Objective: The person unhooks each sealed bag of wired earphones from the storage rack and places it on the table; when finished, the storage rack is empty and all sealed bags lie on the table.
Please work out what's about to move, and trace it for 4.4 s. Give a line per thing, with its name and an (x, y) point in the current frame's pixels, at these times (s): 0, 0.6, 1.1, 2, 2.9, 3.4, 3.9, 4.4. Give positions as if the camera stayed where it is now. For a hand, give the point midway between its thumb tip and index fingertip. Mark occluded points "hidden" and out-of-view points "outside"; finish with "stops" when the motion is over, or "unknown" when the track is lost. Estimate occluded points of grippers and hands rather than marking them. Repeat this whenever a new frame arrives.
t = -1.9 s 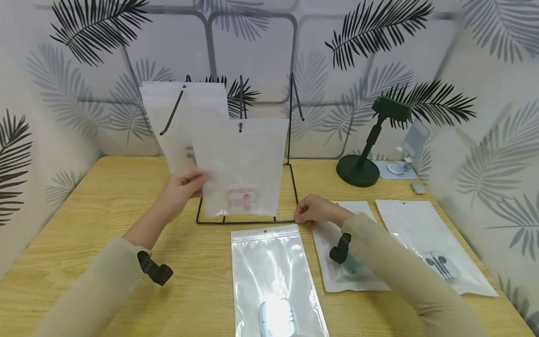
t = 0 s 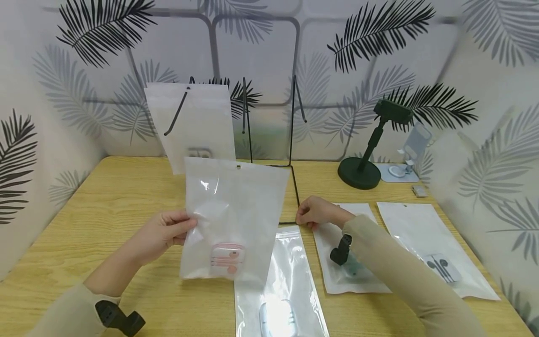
sealed bag of pink earphones: (232, 222) (207, 233) (197, 238) hidden (179, 277) (181, 289) stops
left hand: (206, 219) (184, 232) (176, 233) unknown

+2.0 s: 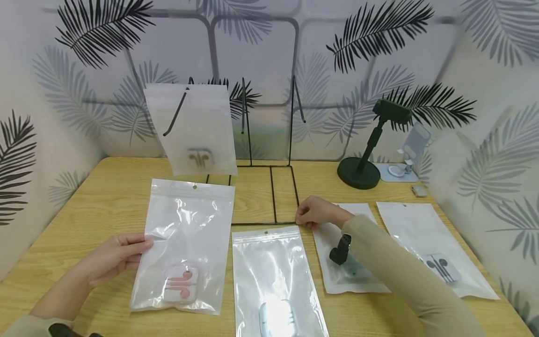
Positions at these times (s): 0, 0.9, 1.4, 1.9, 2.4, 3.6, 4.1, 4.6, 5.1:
sealed bag of pink earphones: hidden (179, 277) (181, 289) stops

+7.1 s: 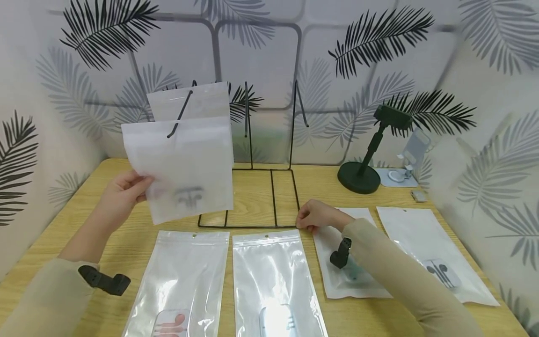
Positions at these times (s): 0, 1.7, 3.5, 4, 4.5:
sealed bag of black earphones: (182, 169) (174, 186) (126, 181) (143, 190) (158, 198)
left hand: (168, 176) (154, 192) (117, 178) unknown

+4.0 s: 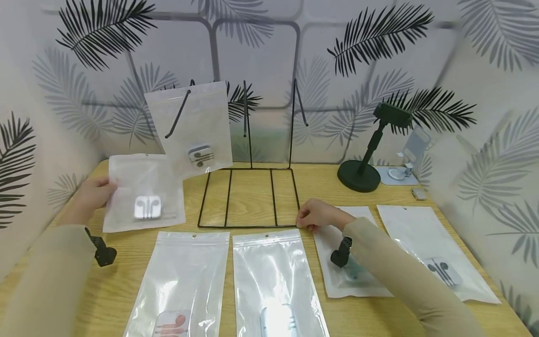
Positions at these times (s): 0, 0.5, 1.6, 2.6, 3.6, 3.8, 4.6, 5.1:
sealed bag of black earphones: (144, 192) (157, 198) (163, 203) stops

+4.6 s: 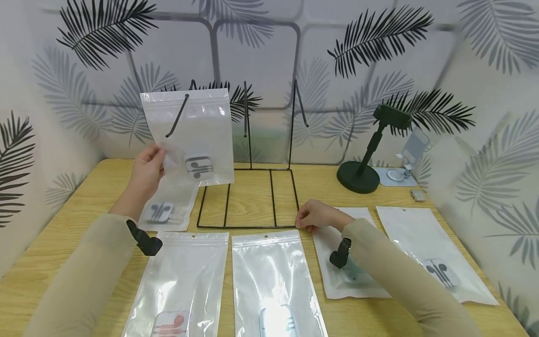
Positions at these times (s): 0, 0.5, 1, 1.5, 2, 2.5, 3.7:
sealed bag of black earphones: (190, 138) (188, 140) (188, 141) (188, 141) (186, 147) (184, 154) (176, 173)
left hand: (179, 148) (177, 148) (177, 147) (177, 149) (173, 155) (171, 160) (162, 177)

